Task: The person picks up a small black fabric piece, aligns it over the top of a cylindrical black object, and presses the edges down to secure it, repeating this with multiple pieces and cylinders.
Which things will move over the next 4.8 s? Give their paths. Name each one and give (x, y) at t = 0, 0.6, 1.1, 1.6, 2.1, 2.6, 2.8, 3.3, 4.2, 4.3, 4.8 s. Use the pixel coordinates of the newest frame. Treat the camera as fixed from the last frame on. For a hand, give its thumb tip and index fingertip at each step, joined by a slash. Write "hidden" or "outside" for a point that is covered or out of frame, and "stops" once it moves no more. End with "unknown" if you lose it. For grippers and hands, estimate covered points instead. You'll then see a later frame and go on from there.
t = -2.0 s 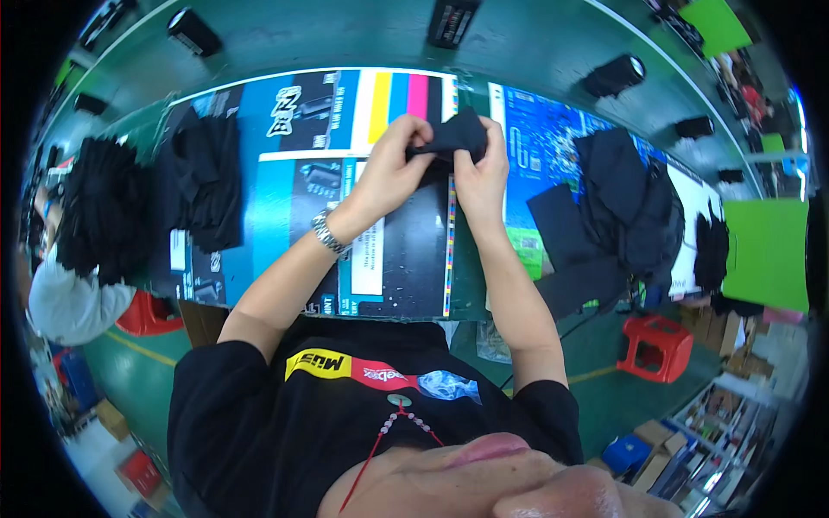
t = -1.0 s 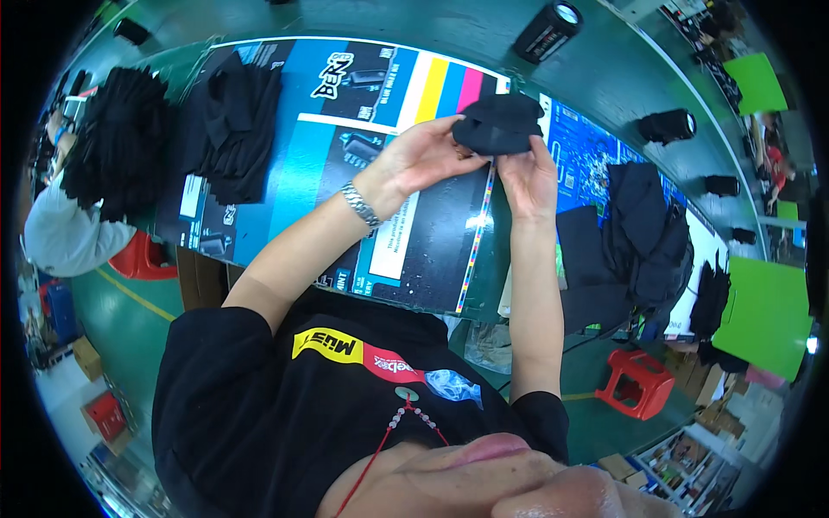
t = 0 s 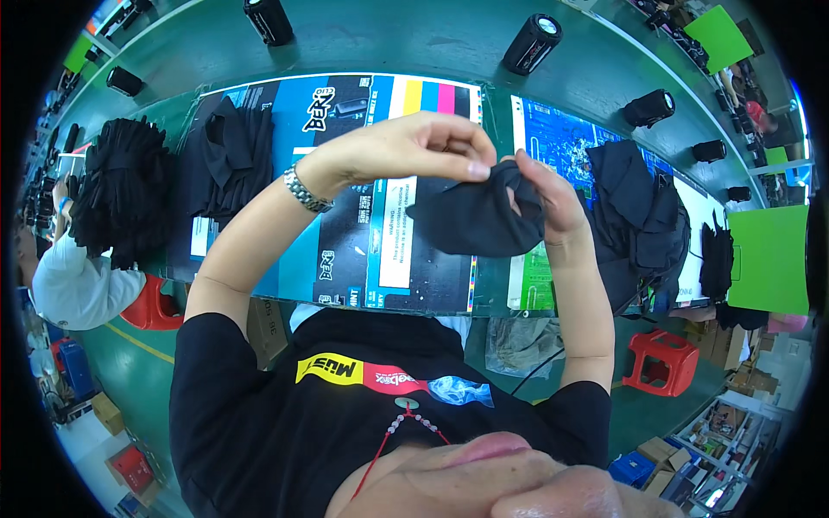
black fabric sleeve: (477, 216) (559, 84) (550, 49) (555, 60) (560, 76) (544, 29) (536, 20) (543, 34) (566, 69) (561, 75) (569, 82)
black cylindrical speaker: (531, 44) (531, 44) (531, 44) (591, 39) (608, 45) outside (586, 5) (583, 26) (597, 46) (589, 51) (605, 75)
left hand: (483, 173)/(491, 167) (543, 50)/(541, 57) (530, 37)/(529, 45) (546, 49)/(548, 56) (570, 29)/(582, 50) (454, 10)/(479, 19) outside/(524, 1) (557, 27)/(546, 26) (555, 11)/(585, 39) (545, 23)/(569, 46) (554, 9)/(572, 26)
right hand: (521, 146)/(494, 176) (591, 72)/(584, 65) (562, 54)/(555, 53) (569, 72)/(567, 76) (575, 90)/(574, 92) (558, 28)/(567, 30) (525, 36)/(553, 29) (542, 42)/(560, 50) (596, 39)/(567, 36) (588, 44)/(567, 44) (620, 61)/(598, 57)

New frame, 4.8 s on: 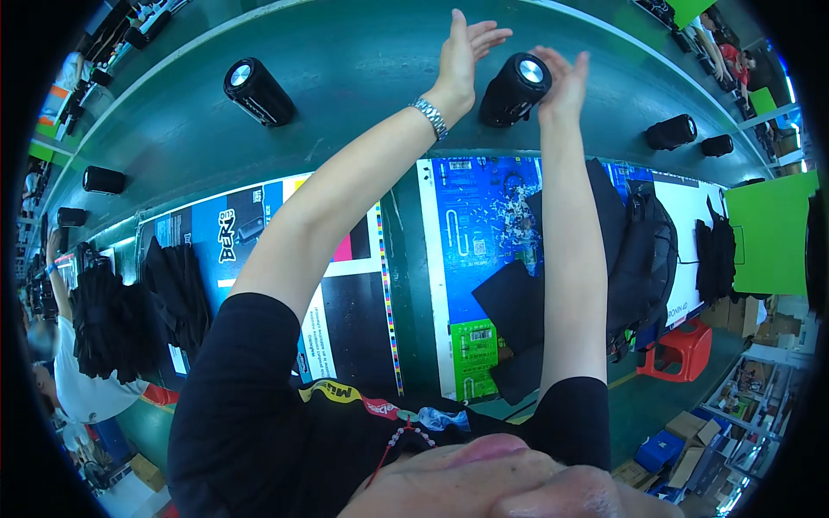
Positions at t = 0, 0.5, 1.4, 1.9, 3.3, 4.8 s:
black fabric sleeve: (508, 295) (518, 304) (337, 270) (362, 261) (369, 237) (365, 339)
left hand: (460, 13)/(496, 25) (516, 289)/(523, 264) (306, 243)/(300, 234) (312, 253)/(309, 224) (328, 253)/(334, 240) (304, 391)/(324, 379)
right hand: (571, 52)/(543, 53) (634, 131)/(622, 126) (359, 251)/(353, 240) (373, 250)/(388, 245) (397, 218)/(416, 198) (386, 252)/(370, 282)

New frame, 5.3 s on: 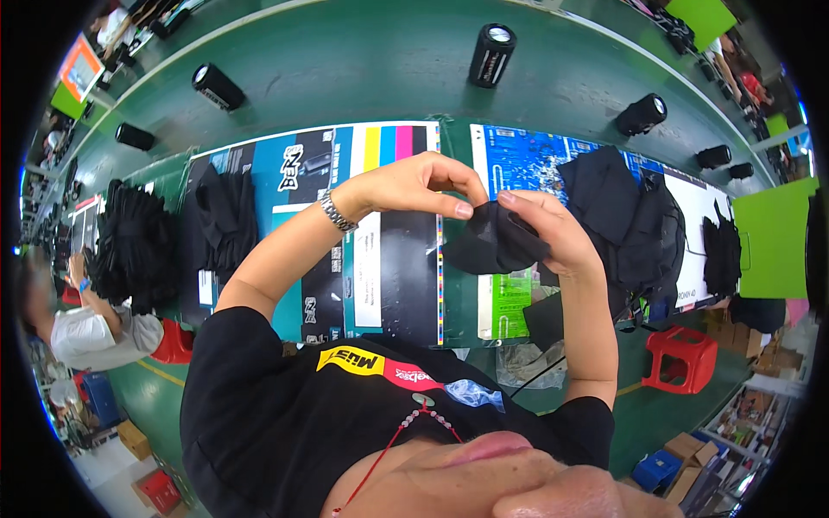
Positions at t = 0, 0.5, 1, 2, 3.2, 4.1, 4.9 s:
black fabric sleeve: (496, 241) (528, 102) (521, 57) (517, 68) (484, 55) (483, 31) (494, 42)
black cylindrical speaker: (491, 56) (491, 56) (491, 56) (541, 60) (486, 43) (481, 30) (494, 45)
left hand: (470, 215)/(483, 208) (507, 73)/(508, 80) (504, 40)/(501, 45) (513, 54)/(514, 48) (465, 10)/(505, 40) (360, 30)/(397, 15) (490, 31)/(491, 30)
right hand: (506, 195)/(491, 215) (553, 78)/(544, 72) (535, 56)/(532, 58) (550, 76)/(543, 81) (548, 36)/(521, 35) (478, 44)/(505, 31) (475, 56)/(496, 50)

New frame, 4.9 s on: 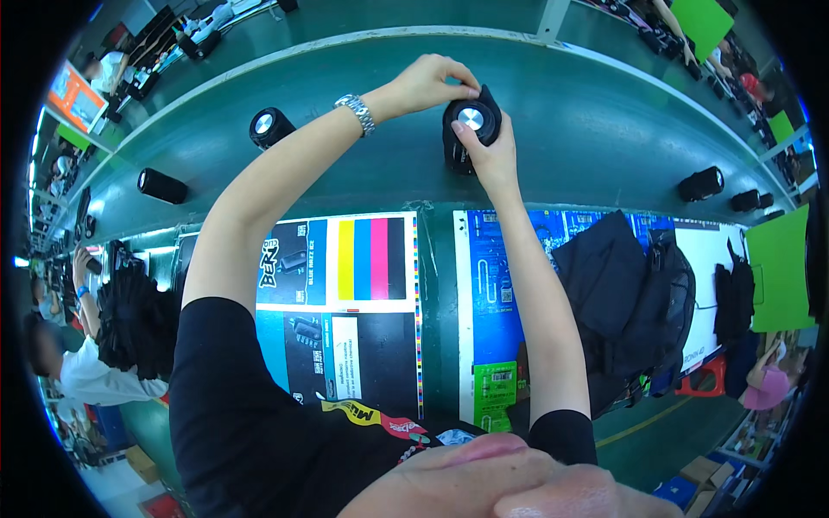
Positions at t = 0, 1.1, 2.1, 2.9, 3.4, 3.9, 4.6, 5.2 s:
black fabric sleeve: (482, 104) (495, 151) hidden hidden hidden hidden hidden hidden
black cylindrical speaker: (469, 132) (495, 141) (554, 166) stops
black fabric sleeve: hidden hidden (179, 268) (302, 304) (387, 237) (401, 117) (430, 107) (466, 114)
black cylindrical speaker: (269, 128) (269, 128) (269, 128) (269, 128) (269, 128) (269, 128) (269, 128) (447, 133)
left hand: (476, 91)/(478, 88) (463, 97)/(498, 107) (193, 276)/(189, 275) (244, 297)/(267, 263) (362, 213)/(381, 213) (369, 97)/(371, 91) (407, 102)/(410, 107) (457, 95)/(464, 104)
right hand: (459, 124)/(485, 109) (527, 97)/(507, 106) (513, 148)/(505, 144) (339, 292)/(318, 286) (399, 192)/(398, 183) (421, 99)/(421, 94) (455, 98)/(446, 95) (491, 118)/(487, 120)

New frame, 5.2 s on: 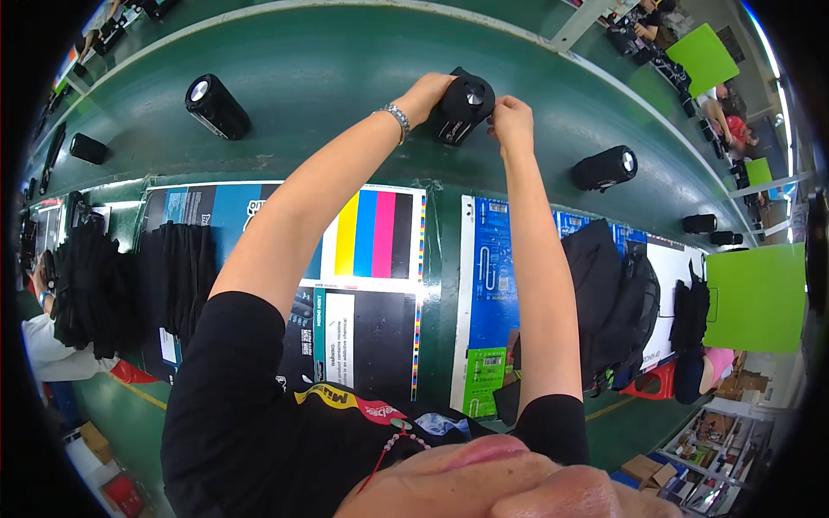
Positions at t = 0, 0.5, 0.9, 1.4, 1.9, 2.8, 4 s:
black fabric sleeve: (465, 95) (455, 104) (453, 103) (477, 83) (468, 99) (505, 140) hidden
black cylindrical speaker: (460, 113) (476, 104) (497, 118) (504, 119) (504, 124) (530, 137) (579, 212)
left hand: (459, 74)/(463, 85) (450, 58)/(468, 79) (451, 48)/(497, 71) (412, 42)/(426, 49) (494, 84)/(483, 88) (495, 76)/(518, 99) (134, 254)/(137, 248)
right hand: (490, 103)/(485, 104) (487, 112)/(481, 115) (512, 102)/(461, 102) (461, 114)/(505, 89) (466, 113)/(513, 101) (543, 97)/(515, 94) (449, 174)/(431, 177)

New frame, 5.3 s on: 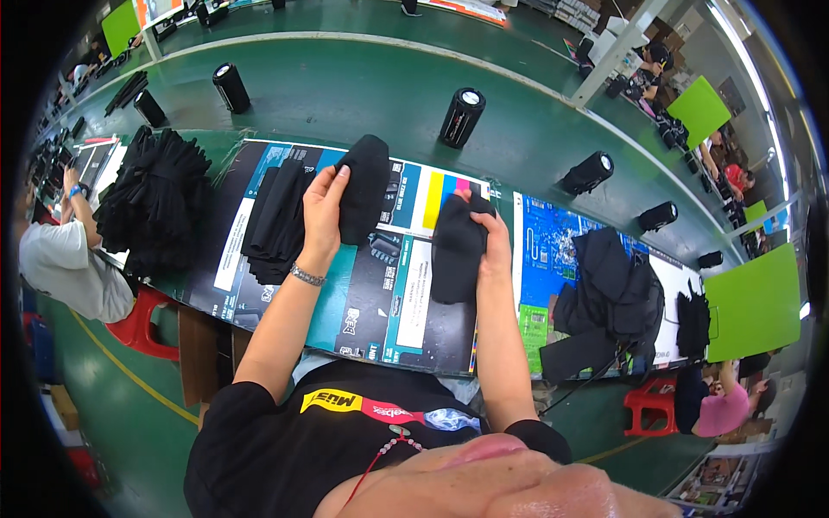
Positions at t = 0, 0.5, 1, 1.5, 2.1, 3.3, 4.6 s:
black fabric sleeve: (457, 249) (454, 287) (470, 270) (507, 239) (492, 253) (548, 191) (541, 203)
black fabric sleeve: (361, 186) (449, 210) (472, 189) (464, 177) (492, 178) (531, 131) (536, 159)
black cylindrical speaker: (461, 118) (461, 118) (461, 118) (461, 118) (461, 118) (461, 118) (554, 146)
left hand: (347, 169)/(354, 168) (439, 181)/(443, 177) (472, 156)/(480, 156) (474, 145)/(477, 153) (494, 145)/(493, 142) (519, 114)/(519, 120) (536, 140)/(530, 134)
right hand: (478, 206)/(468, 194) (450, 217)/(447, 204) (475, 201)/(468, 191) (511, 175)/(506, 167) (496, 187)/(491, 177) (549, 131)/(552, 136) (557, 169)/(556, 176)

